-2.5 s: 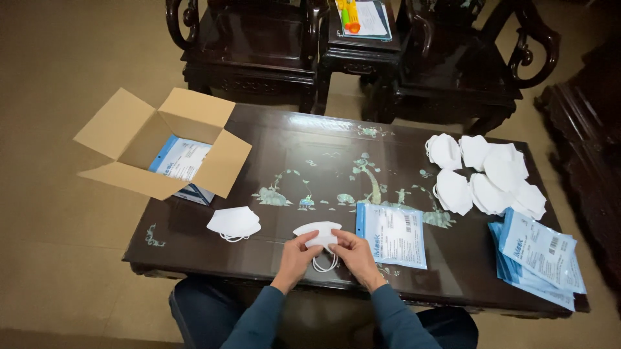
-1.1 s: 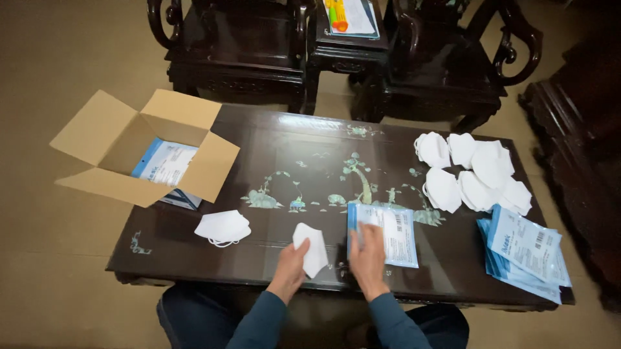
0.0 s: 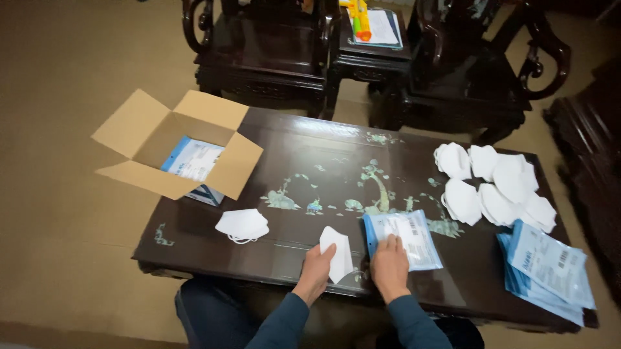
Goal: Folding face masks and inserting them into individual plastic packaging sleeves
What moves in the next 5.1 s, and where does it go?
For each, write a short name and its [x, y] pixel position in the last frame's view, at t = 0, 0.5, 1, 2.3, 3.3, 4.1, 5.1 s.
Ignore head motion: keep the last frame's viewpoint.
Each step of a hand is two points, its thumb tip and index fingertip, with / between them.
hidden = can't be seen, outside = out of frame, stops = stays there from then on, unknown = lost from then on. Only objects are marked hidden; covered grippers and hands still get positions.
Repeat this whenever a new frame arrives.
white folded face mask: [336, 254] [358, 257] [355, 249] hidden hidden hidden hidden
blue and white plastic mask sleeve: [403, 240] [393, 238] [383, 245] [362, 250] [351, 244] [365, 236] [415, 244]
left hand: [334, 245]/[336, 245] [355, 251]/[360, 253] [354, 241]/[368, 244] [351, 248]/[335, 257] [341, 240]/[344, 238] [325, 246]/[324, 231] [323, 245]/[322, 231]
right hand: [380, 254]/[383, 244] [380, 254]/[381, 253] [369, 258]/[369, 255] [374, 258]/[375, 249] [370, 272]/[371, 241] [362, 267]/[369, 238] [351, 252]/[353, 234]

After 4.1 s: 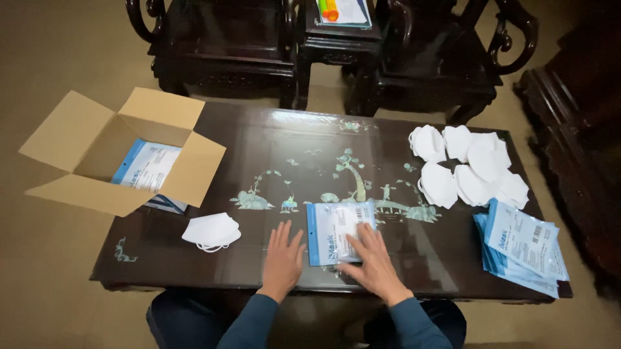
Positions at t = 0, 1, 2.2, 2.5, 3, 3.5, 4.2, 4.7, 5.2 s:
white folded face mask: [213, 230] [213, 230] [213, 234] [253, 231] [316, 231] [315, 234] [316, 228] [305, 243] [305, 246]
blue and white plastic mask sleeve: [342, 233] [394, 235] stops
left hand: [302, 247]/[299, 231] [299, 246]/[297, 232] [215, 241]/[219, 229] [244, 228]/[243, 211] [308, 237]/[303, 233] [314, 248]/[311, 237] [315, 247]/[316, 243] [306, 239]/[310, 243] [305, 241]/[310, 242]
right hand: [341, 264]/[346, 235] [329, 251]/[330, 231] [317, 253]/[319, 234] [323, 242]/[329, 223] [327, 235]/[334, 237] [325, 249]/[324, 239] [321, 235]/[317, 235] [355, 232]/[359, 222] [371, 239]/[374, 243]

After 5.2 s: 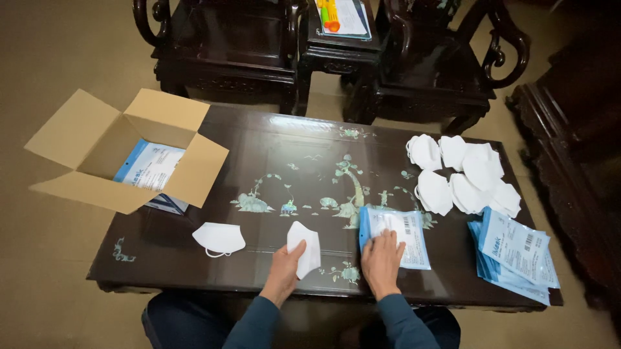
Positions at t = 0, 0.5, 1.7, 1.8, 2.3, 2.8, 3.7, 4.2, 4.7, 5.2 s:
white folded face mask: [305, 248] [322, 251] hidden hidden hidden hidden hidden hidden hidden hidden
blue and white plastic mask sleeve: [395, 238] [358, 240] [328, 242] [330, 242] [327, 244] [330, 252] [337, 233] [362, 218] [366, 238] [382, 237]
left hand: [305, 243]/[310, 245] [322, 246]/[327, 249] [327, 242]/[324, 248] [328, 243]/[327, 242] [319, 240]/[314, 247] [319, 248]/[315, 243] [323, 244]/[321, 230] [312, 237]/[301, 217] [305, 249]/[302, 234] [306, 248]/[301, 232]
right hand: [369, 243]/[372, 247] [345, 249]/[346, 248] [347, 248]/[355, 241] [356, 242]/[360, 232] [343, 252]/[343, 245] [349, 249]/[344, 243] [343, 255]/[341, 243] [372, 240]/[371, 227] [349, 249]/[354, 230] [349, 250]/[352, 230]

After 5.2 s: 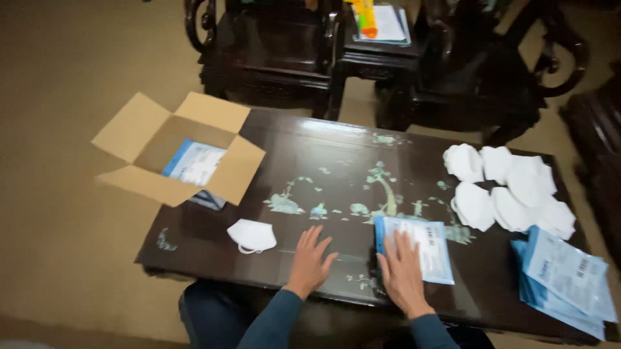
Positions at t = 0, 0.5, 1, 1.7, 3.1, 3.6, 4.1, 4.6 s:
white folded face mask: [252, 235] [248, 232] [253, 237] [325, 252] [347, 258] [350, 261] [339, 263] [360, 263]
blue and white plastic mask sleeve: [414, 249] [414, 250] [414, 250] [414, 250] [414, 250] [414, 250] [415, 248] [402, 254]
left hand: [334, 253]/[331, 236] [267, 244]/[264, 237] [270, 256]/[268, 242] [333, 224]/[327, 209] [341, 247]/[340, 244] [348, 258]/[340, 240] [339, 252]/[341, 251] [360, 256]/[362, 253]
right hand: [379, 259]/[383, 239] [343, 266]/[345, 247] [343, 266]/[345, 248] [336, 252]/[336, 242] [363, 247]/[367, 240] [359, 253]/[353, 247] [382, 252]/[397, 250] [380, 263]/[383, 263]

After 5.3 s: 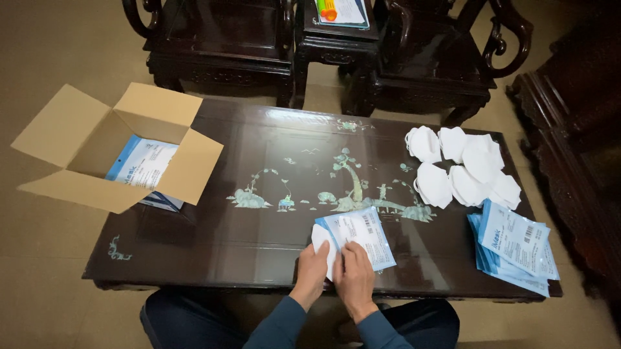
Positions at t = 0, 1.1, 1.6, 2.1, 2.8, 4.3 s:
blue and white plastic mask sleeve: [356, 241] [336, 243] [323, 236] [315, 234] [330, 234] [311, 243]
left hand: [326, 242]/[333, 246] [326, 243]/[329, 241] [310, 238]/[304, 244] [307, 236]/[304, 238] [300, 227]/[268, 204] [303, 240]/[282, 220]
right hand: [340, 253]/[342, 251] [312, 286]/[307, 286] unknown

